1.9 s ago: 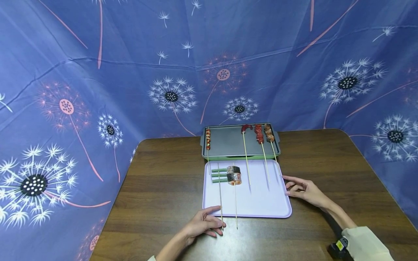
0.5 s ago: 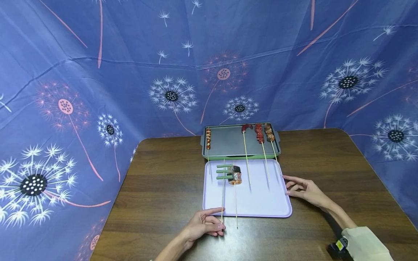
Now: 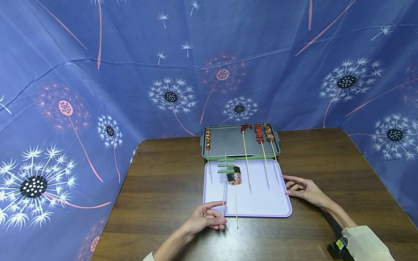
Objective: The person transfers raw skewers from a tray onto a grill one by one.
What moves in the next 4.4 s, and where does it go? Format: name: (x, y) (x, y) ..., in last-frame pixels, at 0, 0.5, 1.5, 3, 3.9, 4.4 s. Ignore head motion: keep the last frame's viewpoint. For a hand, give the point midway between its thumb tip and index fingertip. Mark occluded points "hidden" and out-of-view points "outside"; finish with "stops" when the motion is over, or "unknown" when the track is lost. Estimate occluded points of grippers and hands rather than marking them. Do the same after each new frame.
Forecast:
green vegetable skewer: (226, 167) (222, 151) (221, 132) (223, 136) stops
left hand: (229, 214) (228, 196) (229, 165) (229, 170) (227, 197) (234, 216)

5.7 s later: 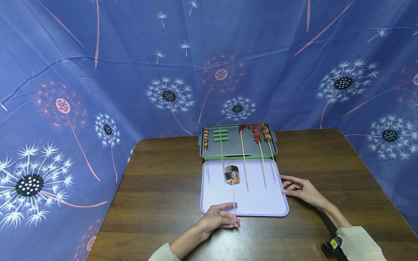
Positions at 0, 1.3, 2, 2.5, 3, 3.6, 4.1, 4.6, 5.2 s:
fish chunk skewer: (232, 175) (234, 171) (237, 165) (237, 156) (235, 144) (234, 136) stops
left hand: (241, 215) (239, 215) (241, 207) (242, 196) (242, 179) (243, 163) (242, 161) (238, 163) (242, 163)

